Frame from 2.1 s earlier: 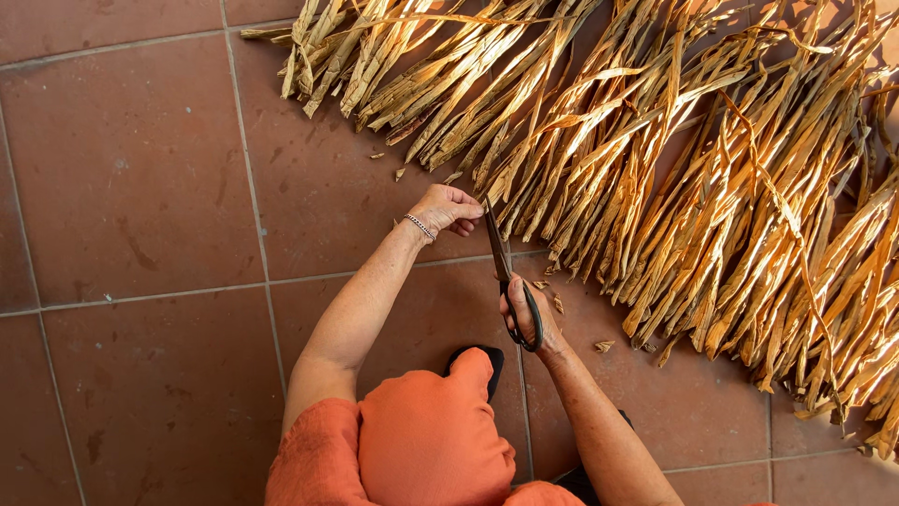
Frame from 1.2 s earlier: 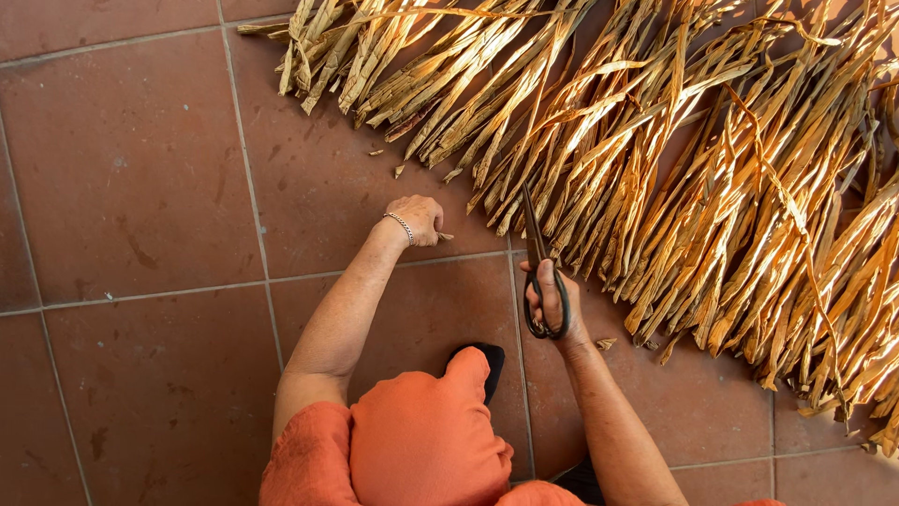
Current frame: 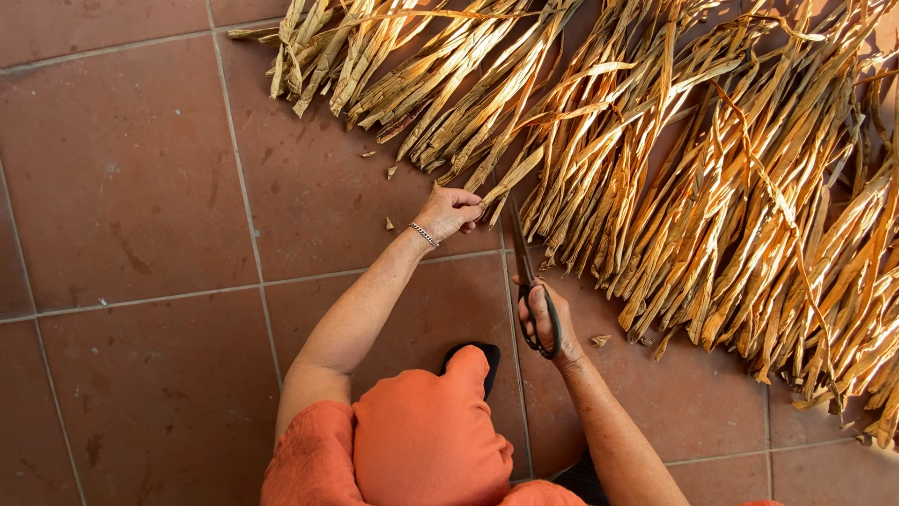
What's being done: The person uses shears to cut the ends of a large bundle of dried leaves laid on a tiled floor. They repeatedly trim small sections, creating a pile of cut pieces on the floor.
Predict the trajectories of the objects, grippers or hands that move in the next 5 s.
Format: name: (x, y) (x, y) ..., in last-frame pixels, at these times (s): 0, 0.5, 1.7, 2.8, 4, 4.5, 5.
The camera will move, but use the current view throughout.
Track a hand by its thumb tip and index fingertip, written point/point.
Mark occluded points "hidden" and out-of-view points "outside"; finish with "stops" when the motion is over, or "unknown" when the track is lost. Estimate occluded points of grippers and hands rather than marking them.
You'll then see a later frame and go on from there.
black metal shears: (528, 278) (506, 279) (537, 278) (522, 261) (554, 276) (556, 282) (556, 286)
left hand: (481, 209)/(484, 205) (482, 221)/(478, 215) (487, 215)/(475, 210) (478, 222)/(475, 217) (496, 204)/(491, 207) (496, 212)/(490, 211) (516, 230)/(508, 214)
right hand: (538, 284)/(517, 280) (512, 278)/(497, 277) (540, 273)/(524, 286) (524, 257)/(504, 268) (560, 278)/(537, 285) (562, 283)/(540, 289) (561, 288)/(541, 297)

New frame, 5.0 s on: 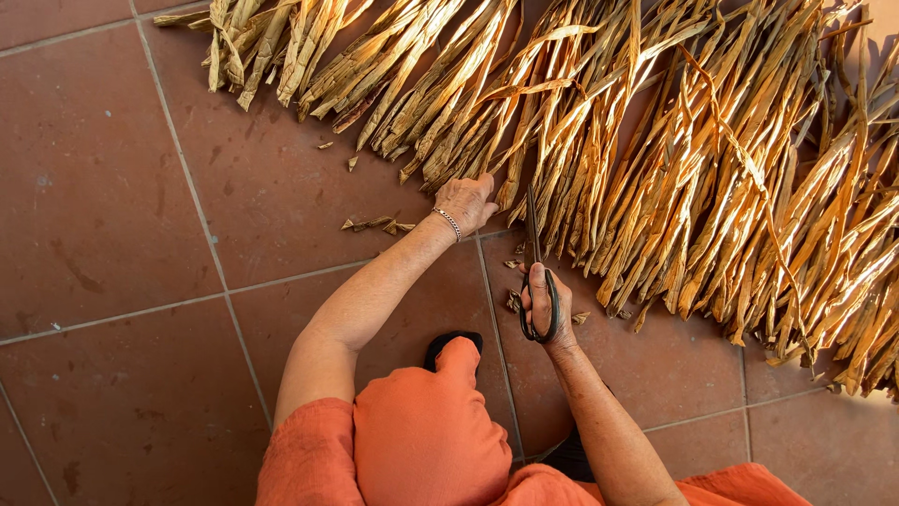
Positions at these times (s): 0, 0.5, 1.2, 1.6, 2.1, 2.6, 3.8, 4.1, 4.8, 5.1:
black metal shears: (535, 264) (548, 268) (542, 270) (514, 277) (518, 271) (518, 271) (609, 235) (584, 235) (559, 249) (552, 251)
small dried leaf tip: hidden hidden hidden (501, 197) (497, 205) (493, 208) (438, 267) stops
left hand: (492, 209)/(483, 194) (482, 185)/(475, 187) (521, 212)/(510, 212) (494, 191)/(490, 191) (492, 202)/(488, 195) (485, 205)/(482, 200) (485, 204)/(479, 200) (462, 212)/(469, 211) (488, 208)/(484, 206) (495, 214)/(492, 214)
right hand: (540, 266)/(522, 276) (549, 268)/(530, 269) (545, 272)/(532, 297) (524, 284)/(508, 268) (518, 271)/(511, 264) (513, 274)/(515, 288) (602, 243)/(607, 251) (573, 233)/(586, 257) (558, 245)/(569, 273) (544, 250)/(562, 276)

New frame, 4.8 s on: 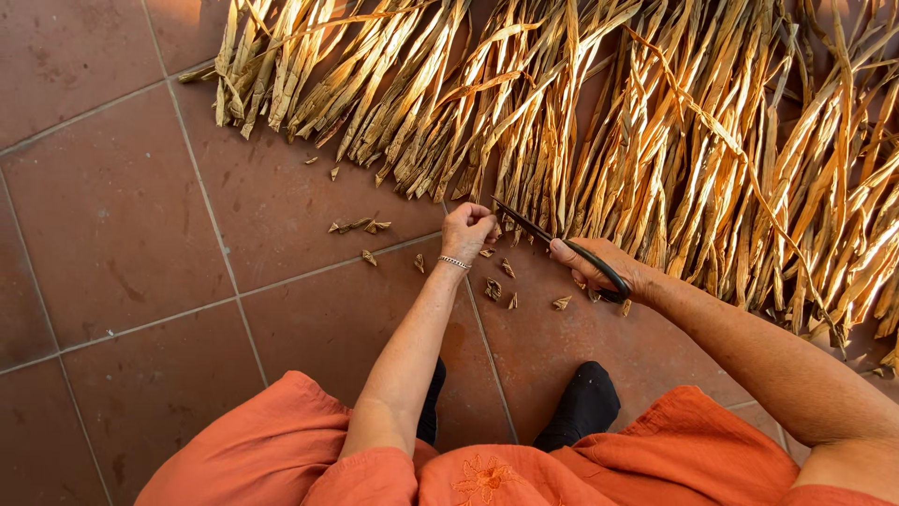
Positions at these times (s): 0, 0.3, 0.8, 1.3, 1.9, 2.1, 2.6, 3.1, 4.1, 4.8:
black metal shears: (559, 247) (554, 251) (577, 238) (576, 247) (573, 268) (569, 266) (563, 266) (562, 266) (562, 270) (577, 251)
small dried leaf tip: hidden hidden hidden hidden (492, 222) (500, 221) (505, 229) (508, 233) (504, 236) (497, 245)
left hand: (493, 217)/(490, 216) (499, 222)/(496, 222) (490, 228)/(488, 227) (499, 217)/(498, 217) (485, 217)/(485, 217) (492, 221)/(492, 222) (500, 225)/(499, 226) (502, 228)/(502, 227) (502, 231)/(501, 236) (466, 238)/(461, 235)
right hand: (555, 242)/(575, 272) (543, 250)/(568, 276) (569, 227)/(572, 257) (577, 239)/(580, 272) (570, 259)/(567, 284) (565, 262)/(578, 290) (559, 259)/(562, 288) (558, 263)/(558, 279) (560, 264)/(567, 293) (573, 246)/(572, 271)

